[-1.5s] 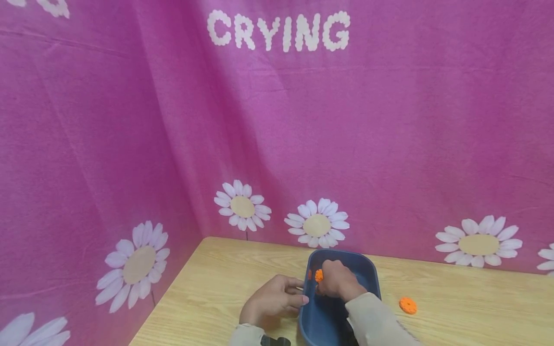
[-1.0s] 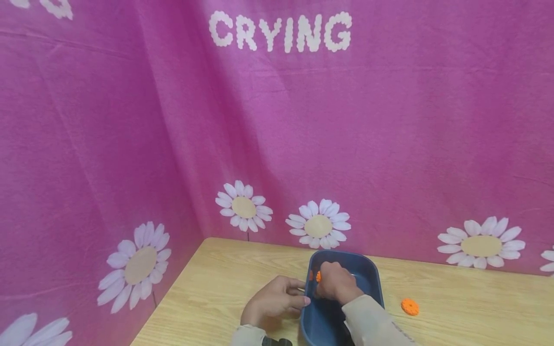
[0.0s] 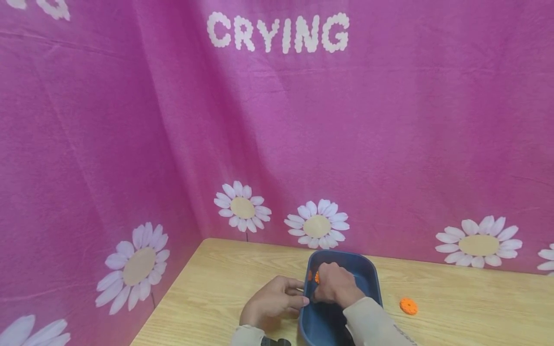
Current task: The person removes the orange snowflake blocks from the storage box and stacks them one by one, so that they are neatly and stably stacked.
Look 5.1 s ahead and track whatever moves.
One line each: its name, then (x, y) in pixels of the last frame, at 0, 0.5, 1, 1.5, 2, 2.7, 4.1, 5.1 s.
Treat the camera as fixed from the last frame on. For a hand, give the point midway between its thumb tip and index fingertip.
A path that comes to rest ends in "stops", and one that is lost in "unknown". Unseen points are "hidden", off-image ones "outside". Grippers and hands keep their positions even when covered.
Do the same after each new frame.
right hand: (321, 285) (327, 283) (331, 278) (337, 275) (347, 273) (365, 272) (392, 280) (401, 289)

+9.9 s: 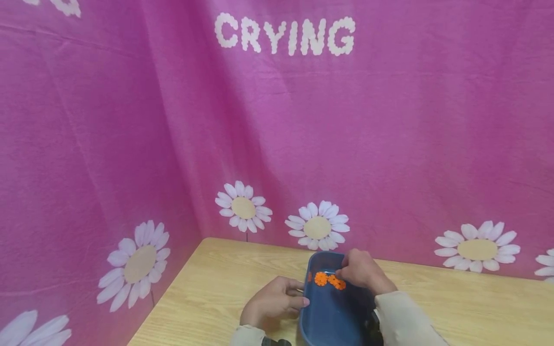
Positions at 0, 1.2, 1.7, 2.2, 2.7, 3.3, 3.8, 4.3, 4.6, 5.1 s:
right hand: (340, 269) (333, 273) (333, 274) (332, 275) (332, 275) (333, 275) (337, 275) (342, 275) (345, 274) (350, 274)

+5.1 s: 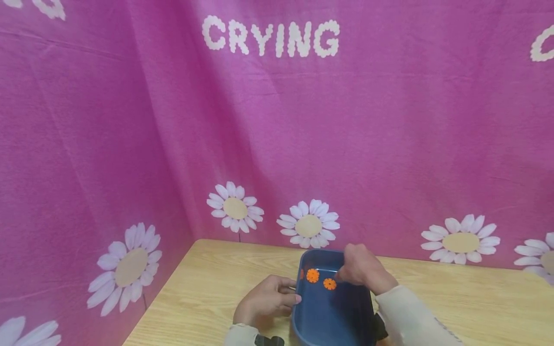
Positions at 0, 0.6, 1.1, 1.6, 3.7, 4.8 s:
right hand: (341, 270) (351, 270) (361, 275) (370, 278) unknown

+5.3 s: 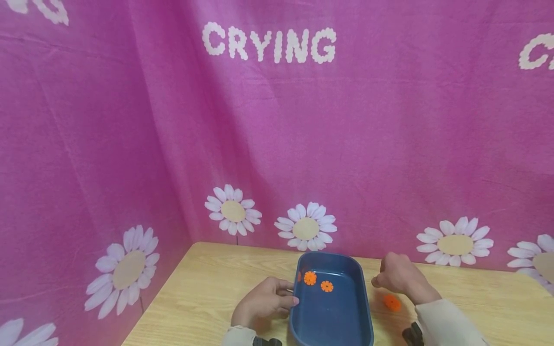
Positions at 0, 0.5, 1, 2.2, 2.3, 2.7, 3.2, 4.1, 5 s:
right hand: (379, 278) (366, 269) (357, 267) (335, 267) (333, 267) (329, 270) (328, 276) (327, 276) (323, 279)

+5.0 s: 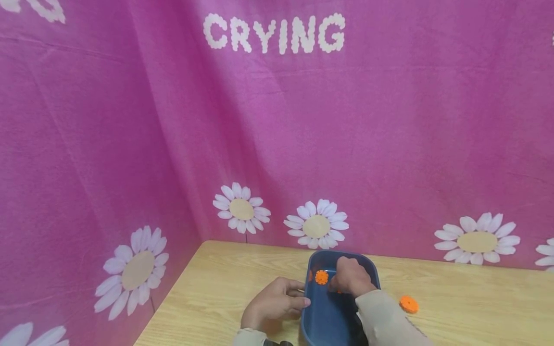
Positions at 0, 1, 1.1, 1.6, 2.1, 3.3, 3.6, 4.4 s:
right hand: (335, 279) (338, 274) (338, 274) (340, 272) (346, 272) (367, 274) (377, 278) (398, 282)

